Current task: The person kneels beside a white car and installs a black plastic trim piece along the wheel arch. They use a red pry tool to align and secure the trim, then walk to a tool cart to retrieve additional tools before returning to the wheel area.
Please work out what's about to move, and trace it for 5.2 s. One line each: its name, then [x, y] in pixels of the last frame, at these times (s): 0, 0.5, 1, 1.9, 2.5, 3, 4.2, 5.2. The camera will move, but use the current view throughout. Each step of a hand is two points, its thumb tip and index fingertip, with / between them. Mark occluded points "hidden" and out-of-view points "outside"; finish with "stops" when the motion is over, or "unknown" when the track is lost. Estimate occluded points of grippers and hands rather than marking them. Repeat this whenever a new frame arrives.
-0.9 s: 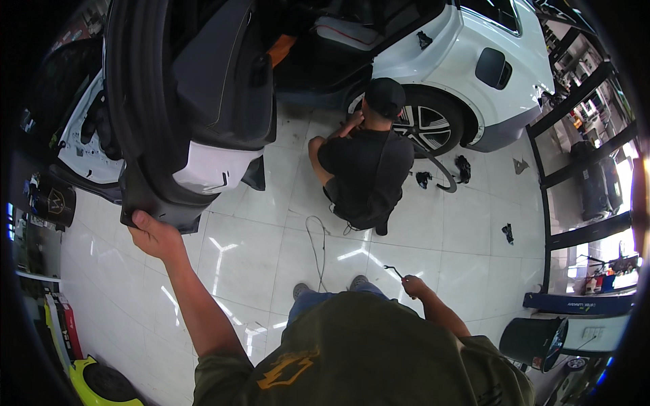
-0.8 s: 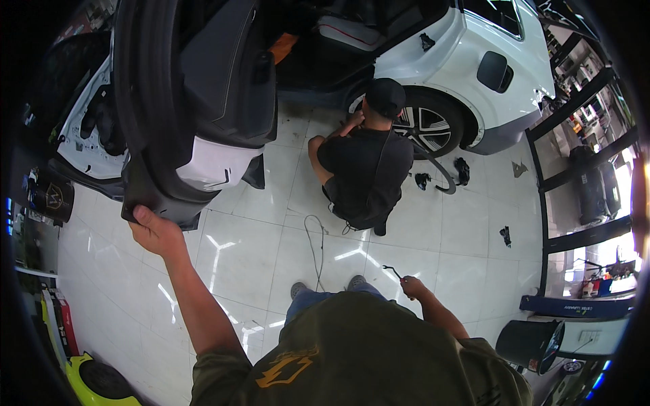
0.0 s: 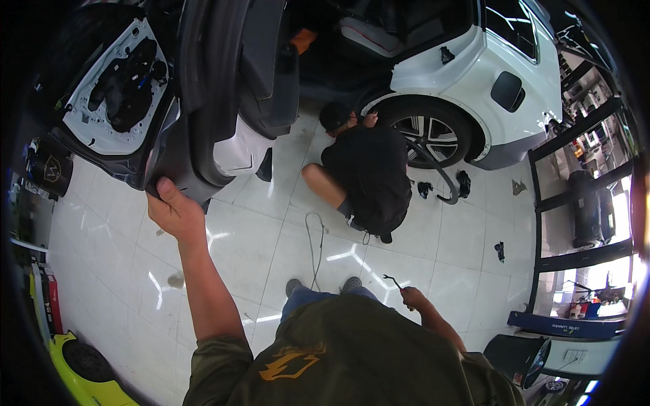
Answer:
red-handled pry tool: [397, 284] [392, 285] [396, 289] [373, 285] [376, 278] [426, 301] [503, 272] [500, 225]
rear car door with black and white inner panel: [221, 101] [226, 92] [266, 60] [272, 65] [229, 80] stops
left hand: [160, 180]/[159, 165] [163, 178]/[165, 163] [182, 170]/[165, 147] [194, 189]/[181, 168] [226, 245]/[230, 249] [309, 263]/[305, 268] [445, 200]/[437, 205] [462, 206]/[454, 210]
right hand: [403, 289]/[404, 297] [396, 292]/[398, 296] [399, 293]/[405, 299] [379, 292]/[383, 292] [381, 289]/[384, 287] [429, 309]/[427, 312] [503, 281]/[500, 282] [505, 230]/[503, 232]

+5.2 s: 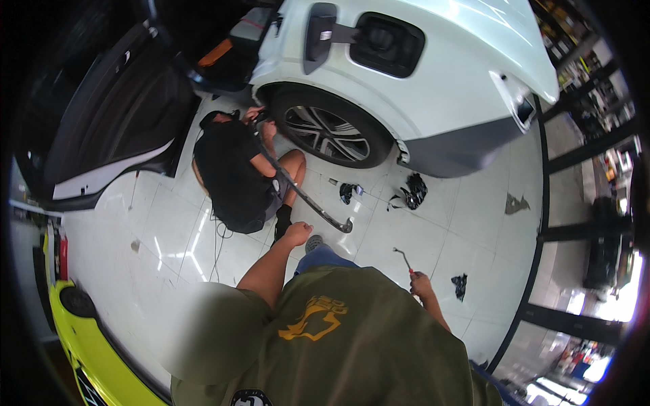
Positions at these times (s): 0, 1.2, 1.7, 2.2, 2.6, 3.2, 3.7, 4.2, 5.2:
red-handled pry tool: [407, 264] [407, 284] [408, 270] [408, 264] [408, 271] [406, 271] [408, 264] [406, 282] [403, 278]
left hand: [312, 228]/[307, 230] [306, 242]/[301, 246] [302, 246]/[297, 250] [297, 250]/[292, 254] [303, 247]/[298, 250] [299, 249]/[294, 252] [292, 248]/[289, 251] [300, 250]/[294, 251] [298, 251]/[293, 254]
right hand: [412, 274]/[412, 276] [413, 295]/[413, 300] [413, 276]/[415, 283] [413, 275]/[416, 273] [413, 281]/[416, 278] [409, 280]/[414, 280] [410, 274]/[414, 277] [408, 295]/[411, 295] [406, 288]/[406, 290]

